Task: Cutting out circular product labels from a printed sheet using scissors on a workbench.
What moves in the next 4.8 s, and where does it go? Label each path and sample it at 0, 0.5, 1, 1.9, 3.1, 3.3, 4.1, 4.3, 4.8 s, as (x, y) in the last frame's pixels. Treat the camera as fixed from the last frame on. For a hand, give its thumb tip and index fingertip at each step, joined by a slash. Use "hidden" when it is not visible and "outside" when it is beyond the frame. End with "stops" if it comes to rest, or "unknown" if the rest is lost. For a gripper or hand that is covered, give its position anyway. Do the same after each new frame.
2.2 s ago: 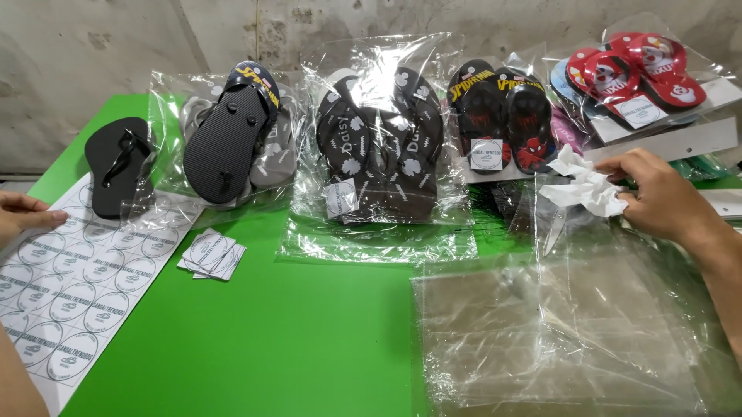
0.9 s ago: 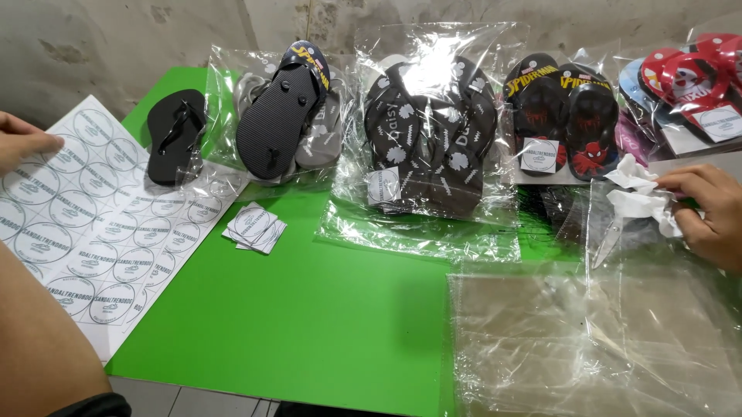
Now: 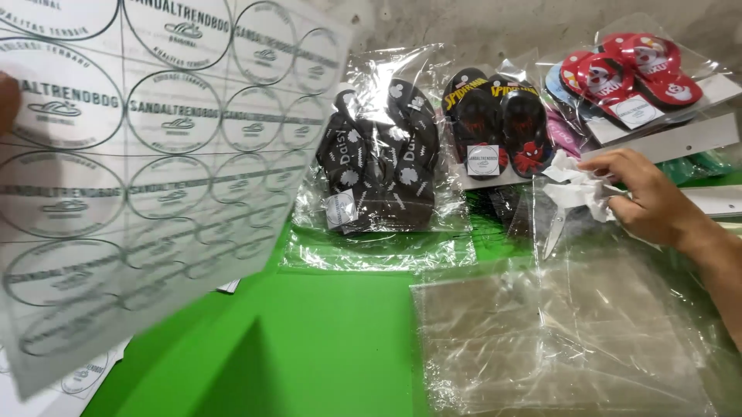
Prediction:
white sheet of printed circular labels: (181, 262) (368, 254) (376, 275) (378, 281) (379, 280) (378, 279) (390, 273) (349, 204) (329, 213)
black-handled scissors: hidden hidden hidden (562, 190) (574, 173) (571, 180) (615, 174) (605, 174) (605, 171)
crumpled white tissue: (577, 188) (576, 195) (559, 177) (584, 167) hidden hidden hidden (578, 194) (578, 194)
right hand: (620, 199)/(581, 168) (576, 224)/(546, 188) (557, 229)/(523, 212) (564, 207)/(566, 210) (568, 207)/(562, 203) (581, 187)/(591, 184) (609, 186)/(635, 168) (596, 186)/(616, 163) (596, 169)/(591, 158)

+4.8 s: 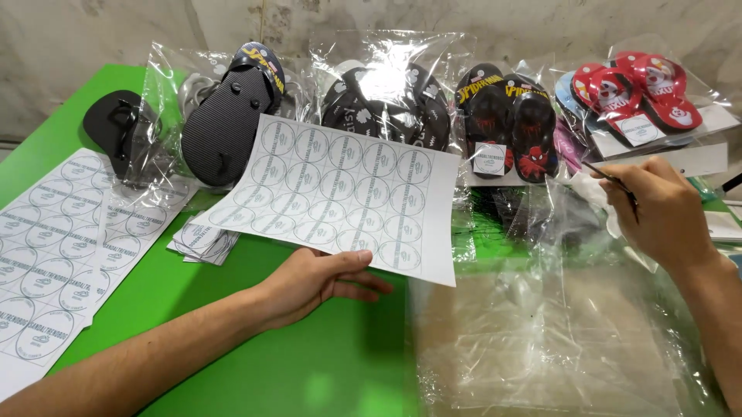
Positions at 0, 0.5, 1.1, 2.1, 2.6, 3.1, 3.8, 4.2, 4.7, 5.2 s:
white sheet of printed circular labels: (339, 195) (332, 199) (328, 197) (331, 194) (336, 195) (324, 193) (294, 199) (343, 241) (368, 266) (348, 311)
black-handled scissors: (614, 185) (669, 150) (686, 84) (568, 199) (558, 318) (542, 316) (516, 313) (561, 300) (590, 313) (572, 302)
left hand: (368, 255)/(380, 277) (377, 271)/(389, 275) (375, 272)/(386, 280) (376, 267)/(386, 277) (376, 245)/(398, 261) (369, 242)/(401, 268) (375, 277)/(405, 275) (361, 281)/(394, 288) (354, 220)/(379, 248) (344, 185)/(370, 240)
right hand: (606, 182)/(602, 171) (637, 145)/(626, 151) (683, 103)/(668, 49) (585, 240)/(550, 210) (549, 367)/(532, 324) unknown

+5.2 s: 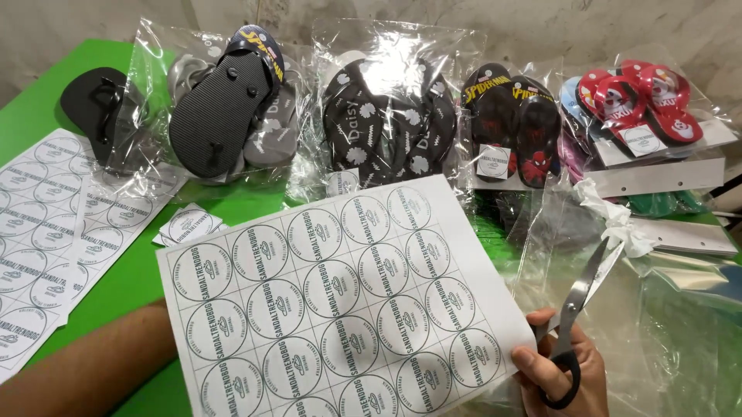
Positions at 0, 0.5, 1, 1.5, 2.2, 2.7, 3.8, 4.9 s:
white sheet of printed circular labels: (342, 313) (370, 323) (334, 288) (314, 286) (317, 280) stops
black-handled scissors: (572, 310) (578, 312) (482, 216) (487, 226) (516, 257) (502, 260) (490, 258) (491, 260)
left hand: (346, 183)/(371, 242) (375, 256)/(372, 264) (326, 219)/(319, 201) (309, 205)/(279, 216) (308, 195)/(307, 208) (311, 200)/(311, 211) (310, 200)/(317, 207) (313, 202)/(319, 209)
right hand: (517, 348)/(530, 321) (529, 356)/(538, 325) (474, 259)/(468, 226) (491, 263)/(478, 246) (549, 276)/(516, 278) (518, 285)/(489, 278) (499, 286)/(480, 276) (497, 288)/(485, 282)

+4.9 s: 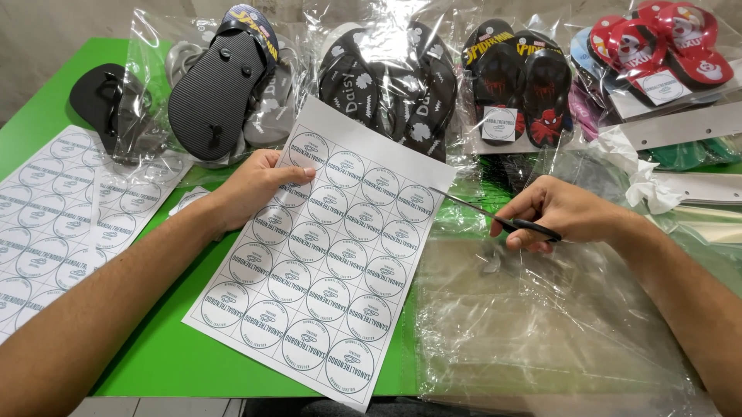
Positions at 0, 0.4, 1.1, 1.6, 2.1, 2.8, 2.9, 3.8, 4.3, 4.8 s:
left hand: (315, 172)/(322, 179) (315, 173)/(322, 180) (316, 175)/(326, 179) (318, 178)/(327, 183) (319, 179)/(329, 184) (320, 179)/(324, 189) (320, 179)/(320, 191) stops

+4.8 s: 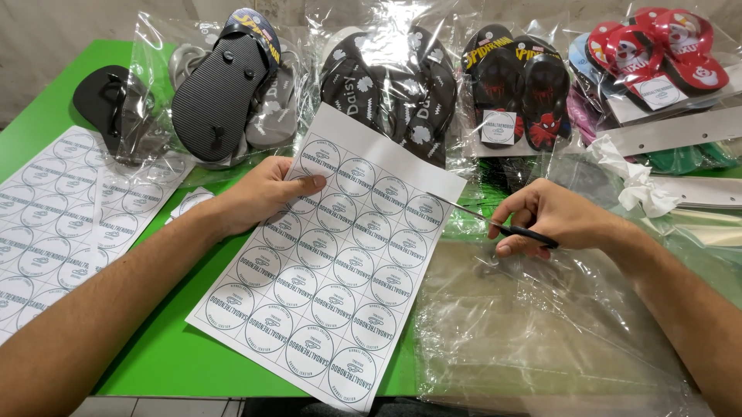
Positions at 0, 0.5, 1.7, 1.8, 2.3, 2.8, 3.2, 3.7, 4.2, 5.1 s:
left hand: (324, 182)/(320, 195) (326, 182)/(320, 197) (326, 183)/(321, 198) (325, 183)/(328, 196) (327, 184)/(330, 195) (335, 200)/(326, 201) (332, 203)/(339, 187) stops
right hand: (498, 254)/(494, 246) (500, 253)/(496, 247) (501, 252)/(499, 245) (502, 252)/(499, 245) (503, 255)/(497, 241) (503, 258)/(499, 242) (506, 258)/(501, 243) (503, 258)/(503, 237) stops

